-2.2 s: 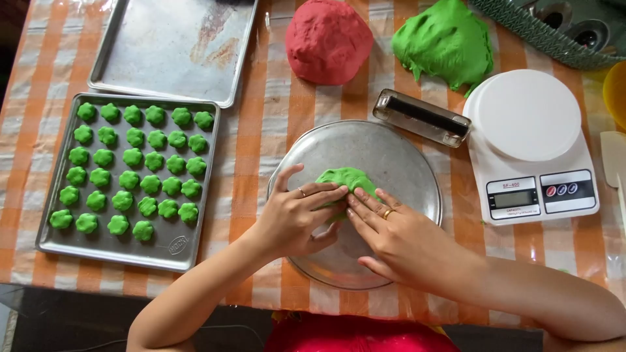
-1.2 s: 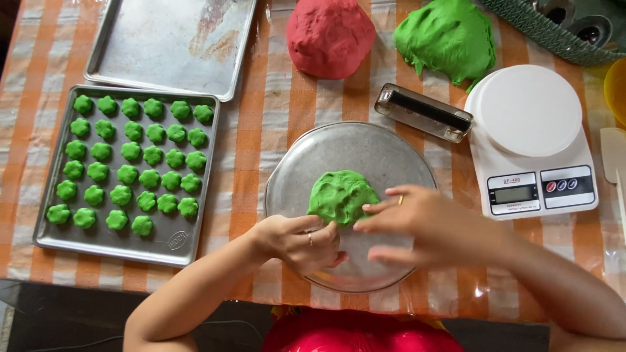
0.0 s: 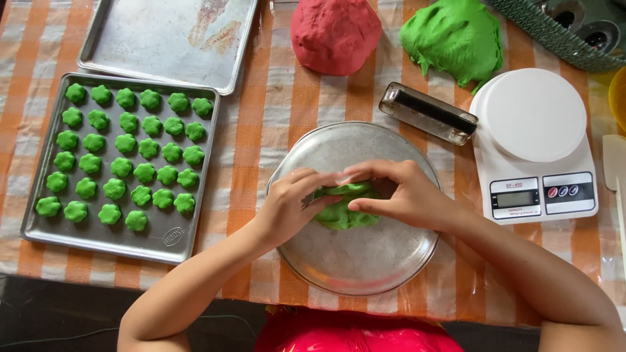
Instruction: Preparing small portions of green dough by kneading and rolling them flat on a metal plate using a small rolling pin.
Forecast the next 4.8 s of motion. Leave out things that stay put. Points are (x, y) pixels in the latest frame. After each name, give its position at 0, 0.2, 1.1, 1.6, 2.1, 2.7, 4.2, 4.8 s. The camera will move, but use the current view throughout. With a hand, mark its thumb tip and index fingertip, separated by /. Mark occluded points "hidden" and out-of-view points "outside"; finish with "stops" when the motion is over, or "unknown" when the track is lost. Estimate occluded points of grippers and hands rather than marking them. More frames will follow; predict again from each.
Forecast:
small piece of green dough: (346, 203) (346, 204) (348, 219) (354, 224) (349, 211) (356, 216) (352, 223) (361, 217)
round metal plate: (354, 208) (354, 208) (357, 220) (363, 224) (360, 215) stops
left hand: (339, 197)/(342, 180) (335, 184)/(340, 178) (343, 208)/(342, 200) (348, 215)/(345, 200) (345, 213)/(347, 192) (351, 219)/(355, 199) (356, 243)/(352, 205) (348, 224)/(361, 214)
right hand: (349, 207)/(344, 178) (350, 193)/(348, 183) (359, 208)/(352, 203) (362, 218)/(353, 206) (364, 208)/(360, 204) (359, 220)/(353, 204) (366, 240)/(350, 205) (370, 224)/(358, 218)

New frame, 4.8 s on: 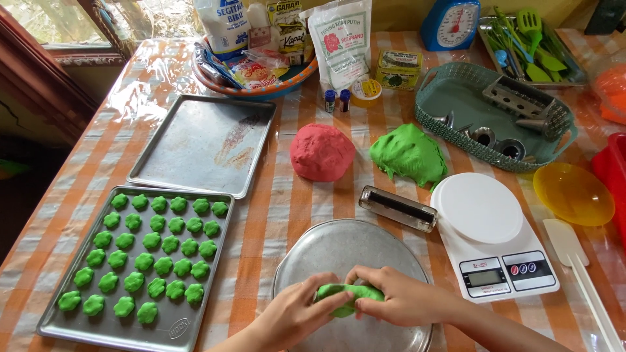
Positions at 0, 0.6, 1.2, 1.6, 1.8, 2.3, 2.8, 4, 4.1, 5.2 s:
small piece of green dough: (348, 297) (338, 286) (340, 278) (337, 278) (338, 278) (340, 280) (342, 277) (342, 280) (345, 281) (351, 307)
round metal plate: (352, 301) (352, 301) (352, 301) (352, 301) (352, 301) (352, 301) (352, 301) (352, 301) (357, 309) (370, 311)
left hand: (338, 306)/(347, 293) (343, 293)/(339, 280) (337, 288)/(337, 284) (331, 279)/(329, 278) (337, 288)/(331, 275) (334, 286)/(331, 273) (337, 289)/(334, 273) (338, 294)/(336, 268) (344, 308)/(338, 273) (338, 295)/(340, 275)
right hand: (357, 303)/(347, 299) (343, 292)/(346, 280) (349, 287)/(344, 277) (344, 285)/(344, 277) (345, 286)/(345, 277) (342, 288)/(342, 275) (361, 288)/(373, 274) (373, 288)/(366, 270) (371, 276)/(356, 261) (358, 285)/(352, 288)

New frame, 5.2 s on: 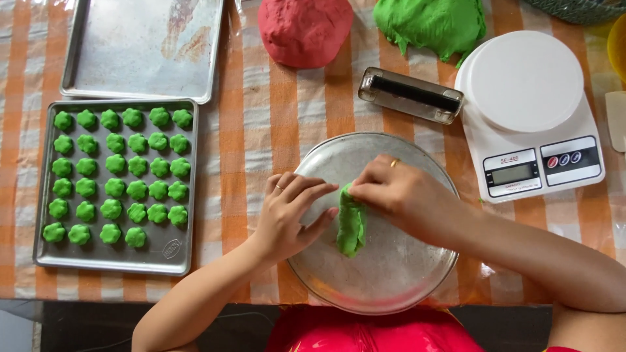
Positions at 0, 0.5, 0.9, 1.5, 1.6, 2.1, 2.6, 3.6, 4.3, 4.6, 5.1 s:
small piece of green dough: (351, 219) (353, 230) (352, 232) (357, 244) (354, 241) (346, 229) (351, 234) (346, 232) (359, 215) (356, 224) (360, 232)
left hand: (336, 207)/(337, 186) (344, 212)/(343, 211) (341, 224)/(340, 204) (354, 250)/(350, 227) (350, 249)/(347, 223) (347, 254)/(340, 197) (346, 257)/(342, 215) (339, 243)/(337, 202) (350, 233)/(345, 182) (351, 248)/(343, 195) (354, 245)/(344, 215)
right hand: (359, 195)/(351, 199) (354, 207)/(341, 189) (357, 224)/(351, 209) (361, 250)/(355, 232) (359, 246)/(348, 229) (361, 232)/(357, 227) (356, 256)/(353, 225) (349, 260)/(342, 222) (365, 233)/(351, 204) (383, 284)/(331, 199) (382, 246)/(365, 219)

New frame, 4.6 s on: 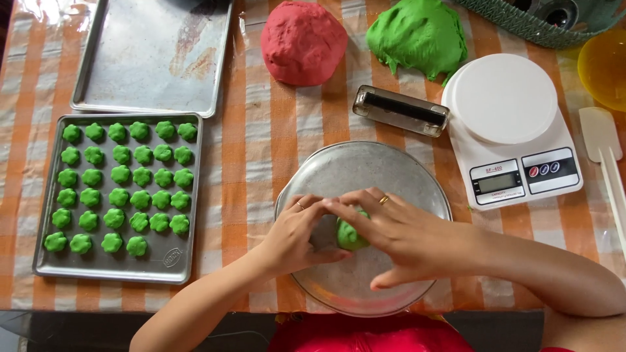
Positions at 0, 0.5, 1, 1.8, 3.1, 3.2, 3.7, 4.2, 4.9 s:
small piece of green dough: (353, 231) (357, 239) (345, 219) (345, 220) (349, 212) (349, 212) (349, 213) (348, 213) (345, 205)
left hand: (348, 255)/(340, 204) (351, 252)/(341, 222) (340, 244)/(336, 197) (341, 232)/(335, 214) (316, 214)/(327, 196) (317, 208)/(324, 197) (331, 220)/(328, 208) (336, 222)/(339, 209) (325, 206)/(332, 196)
right hand: (380, 290)/(329, 206) (378, 253)/(362, 227) (358, 239)/(331, 198) (353, 237)/(351, 217) (379, 205)/(377, 195) (378, 204)/(374, 188) (360, 221)/(374, 212) (366, 211)/(381, 207) (369, 197)/(372, 199)

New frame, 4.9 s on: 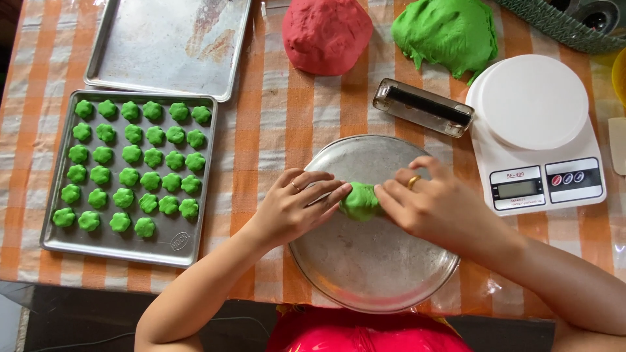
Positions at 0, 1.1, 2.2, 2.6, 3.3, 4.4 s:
small piece of green dough: (360, 200) (369, 178) (381, 184) (381, 184) (375, 183) (371, 186)
round metal plate: (374, 224) (380, 223) (367, 187) (365, 187) (363, 189) (352, 202)
left hand: (339, 199)/(348, 190) (350, 225)/(339, 170) (360, 229)/(363, 180) (359, 226)/(364, 180) (362, 227)/(359, 173) (357, 217)/(350, 165)
right hand: (386, 194)/(389, 196) (354, 197)/(345, 156) outside outside (390, 191)/(378, 172) (358, 201)/(356, 168)

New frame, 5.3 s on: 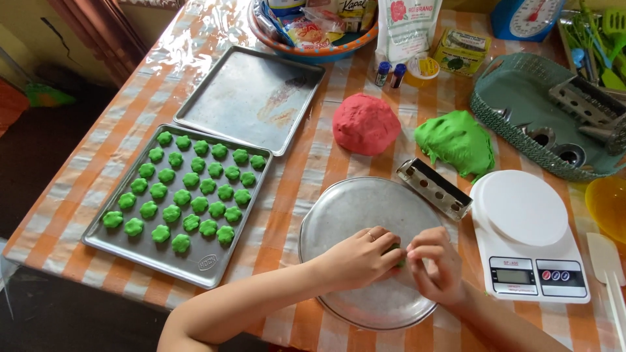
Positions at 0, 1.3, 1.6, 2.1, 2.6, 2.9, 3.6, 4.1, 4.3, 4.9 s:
small piece of green dough: (391, 255) (371, 231) (371, 246) (365, 250) (361, 243) (357, 239) (352, 238) (357, 236) (356, 233) (353, 224)
round metal plate: (373, 252) (373, 252) (371, 260) (370, 259) (369, 260) (369, 260) (372, 262) (364, 267) (361, 266) (386, 234)
rectangular metal cookie press: (434, 188) (434, 188) (434, 188) (434, 188) (434, 188) (434, 188) (434, 188) (434, 188) (434, 188) (444, 177)
left hand: (402, 268)/(397, 253) (392, 240)/(382, 205) (389, 243)/(381, 242) (379, 268)/(371, 245) (392, 256)/(391, 261) (370, 207)/(376, 215) (345, 206)/(362, 209) (366, 251)/(375, 233) (366, 234)/(360, 231) (373, 224)/(363, 221)
right hand: (415, 256)/(412, 258) (415, 217)/(406, 217) (413, 219)/(405, 220) (409, 221)/(402, 221) (408, 222)/(400, 221) (395, 237)/(401, 252) (366, 309)/(378, 241) (371, 294)/(386, 236) (373, 283)/(396, 224) (361, 295)/(363, 245)

